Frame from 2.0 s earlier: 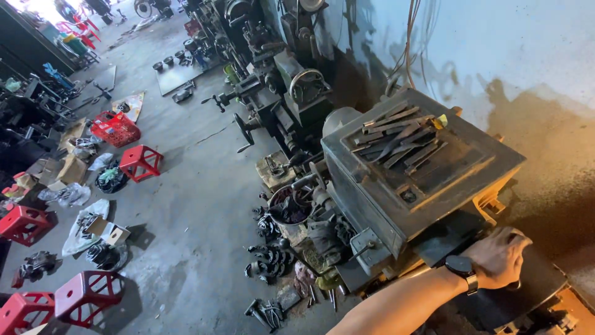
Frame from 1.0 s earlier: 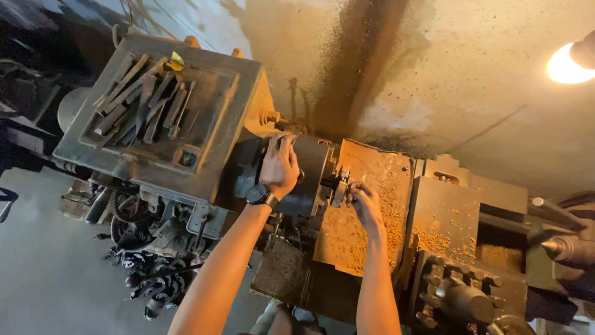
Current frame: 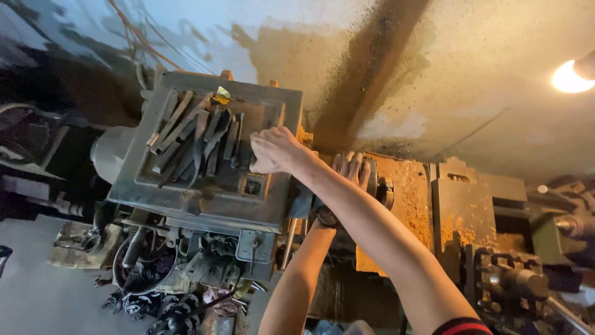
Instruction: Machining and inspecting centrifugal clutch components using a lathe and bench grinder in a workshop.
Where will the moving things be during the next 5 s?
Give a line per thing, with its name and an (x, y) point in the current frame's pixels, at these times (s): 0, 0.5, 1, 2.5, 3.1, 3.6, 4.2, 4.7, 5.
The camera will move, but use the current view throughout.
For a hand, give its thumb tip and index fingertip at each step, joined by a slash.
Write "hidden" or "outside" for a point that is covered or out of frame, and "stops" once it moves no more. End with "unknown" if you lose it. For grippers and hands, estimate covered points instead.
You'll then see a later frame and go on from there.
round steel lathe chuck: (358, 181) (355, 199) (367, 191) stops
thick steel washer: (312, 178) (257, 160) stops
small steel nut: hidden hidden (420, 217) (400, 196) (395, 197) stops
left hand: (360, 184)/(359, 162) (355, 186)/(364, 168) (356, 180)/(373, 163) (355, 177)/(372, 161) (356, 176)/(372, 162) (358, 176)/(371, 163) stops
right hand: (254, 165)/(263, 142) (410, 181)/(403, 170) (407, 225)/(407, 213) (382, 202)/(380, 192) (379, 199)/(376, 202) stops

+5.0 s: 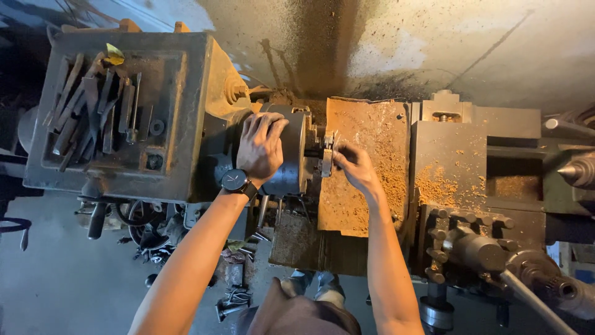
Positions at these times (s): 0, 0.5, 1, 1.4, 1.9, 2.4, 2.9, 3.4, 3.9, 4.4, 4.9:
small steel wrench: hidden hidden hidden hidden (297, 244) (338, 201) (336, 162) (332, 169) (331, 166) (329, 181) (337, 165)
left hand: (278, 134)/(285, 122) (277, 134)/(285, 122) (279, 139)/(284, 127) (276, 138)/(283, 121) (275, 136)/(285, 122) (336, 184)/(337, 133) stops
right hand: (335, 155)/(333, 156) (333, 160)/(333, 155) (346, 175)/(342, 182) (285, 212)/(289, 207) (298, 251)/(300, 255) (344, 209)/(339, 205) (338, 157)/(338, 158) (338, 169)/(334, 170) (334, 167)/(331, 167) (332, 189)/(331, 186) (335, 170)/(335, 157)

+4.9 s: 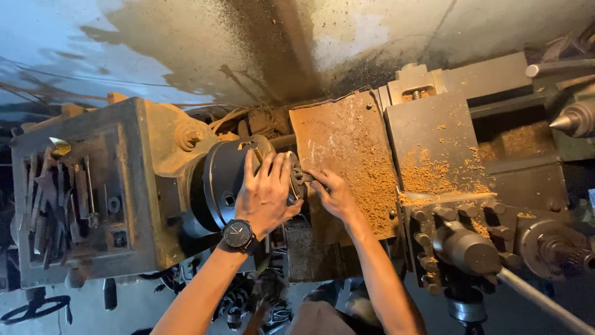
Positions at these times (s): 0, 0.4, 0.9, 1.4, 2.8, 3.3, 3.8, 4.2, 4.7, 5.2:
round steel lathe chuck: (238, 181) (237, 183) (241, 184) (259, 182) (233, 195) (234, 194) (233, 193) (235, 192) (255, 180) (247, 185)
centrifugal clutch plate assembly: (295, 177) (295, 177) (299, 183) hidden (269, 189) (269, 189) (269, 189) (269, 189) (295, 174) (292, 179)
thin steel rod tool with socket end: (90, 191) (90, 191) (90, 191) hidden (335, 156) (314, 141) (313, 118) (311, 114) (318, 201) (329, 212)
left hand: (301, 203)/(285, 154) (301, 204)/(284, 155) (301, 198)/(288, 159) (297, 181)/(295, 166) (241, 185)/(218, 169) (233, 185)/(219, 171) (231, 183)/(220, 173) (232, 181)/(220, 171) (221, 150)/(222, 159) (221, 185)/(221, 188)
right hand: (312, 183)/(307, 169) (323, 183)/(319, 174) (287, 226)/(289, 218) (307, 263)/(306, 259) (312, 166)/(309, 162) (291, 145)/(295, 152) (295, 127)/(303, 134) (292, 123)/(304, 135) (292, 218)/(295, 224) (310, 239)/(310, 230)

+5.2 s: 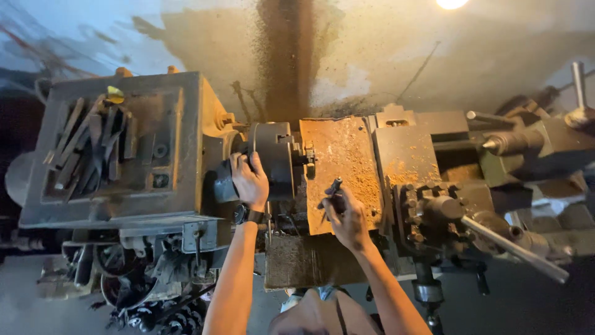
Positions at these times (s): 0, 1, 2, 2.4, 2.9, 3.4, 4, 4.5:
thin steel rod tool with socket end: (331, 196) (523, 241) (339, 201) (314, 223) (315, 227) (296, 223) (316, 229) (319, 227)
small clutch spring: hidden hidden hidden hidden hidden (195, 202) (293, 226) (295, 228)
left hand: (255, 153)/(250, 159) (371, 236)/(383, 217) (221, 214)/(222, 202) (155, 177)/(153, 174) (164, 170)/(161, 167) (190, 198)/(195, 195) (289, 223)/(294, 223) (290, 222)/(296, 224)
right hand: (326, 201)/(326, 196) (479, 217)/(476, 213) (372, 178)/(354, 178) (313, 208)/(308, 208) (307, 211)/(303, 214) (286, 227)/(286, 218) (301, 229)/(301, 226) (306, 227)/(305, 226)

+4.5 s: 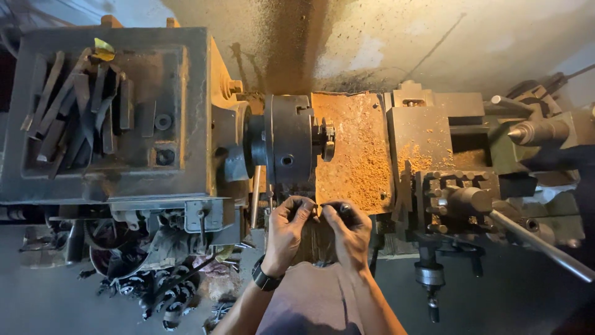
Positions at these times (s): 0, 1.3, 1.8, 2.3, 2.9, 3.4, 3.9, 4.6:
round steel lathe chuck: (290, 140) (290, 140) (290, 140) (280, 137) stops
thin steel rod tool with socket end: (340, 210) (337, 215) (342, 199) (355, 145) (333, 121) (336, 112) (336, 112) (343, 117)
small clutch spring: (314, 210) (321, 208) (321, 194) (319, 129) stops
left hand: (310, 205)/(315, 206) (314, 210)/(317, 200) (319, 200)/(318, 192) (317, 142)/(315, 137) (310, 139)/(312, 136) (313, 142)/(310, 144) (312, 139)/(312, 143) (313, 142)/(315, 139)
right hand: (326, 210)/(325, 209) (327, 211)/(330, 209) (334, 201)/(336, 196) (360, 143)/(363, 140) (332, 121)/(332, 123) (333, 112)/(336, 121) (335, 111)/(332, 119) (338, 116)/(336, 120)

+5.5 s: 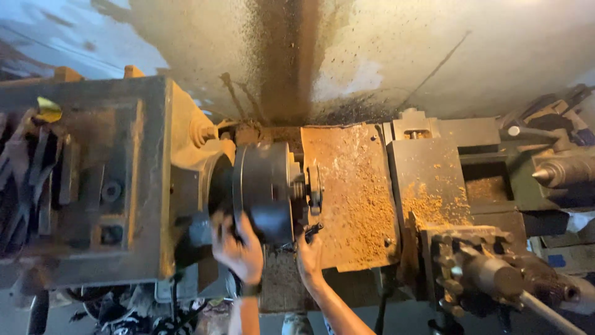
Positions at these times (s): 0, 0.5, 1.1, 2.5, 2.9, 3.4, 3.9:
round steel lathe chuck: (265, 193) (258, 206) stops
thin steel rod tool with socket end: (305, 236) (305, 259) (279, 280) (329, 305) (332, 303) (338, 296) (338, 296)
small clutch spring: hidden hidden hidden (300, 303) (309, 301) (312, 297) (312, 296)
left hand: (241, 215)/(236, 216) (267, 262)/(261, 257) (85, 241)/(86, 233) (294, 303)/(297, 299) (302, 304)/(309, 296) stops
right hand: (300, 226)/(297, 237) (300, 261)/(297, 258) (278, 283)/(273, 273) (306, 314)/(305, 304) (316, 306)/(316, 299) (319, 300)/(318, 293) (321, 299)/(319, 293)

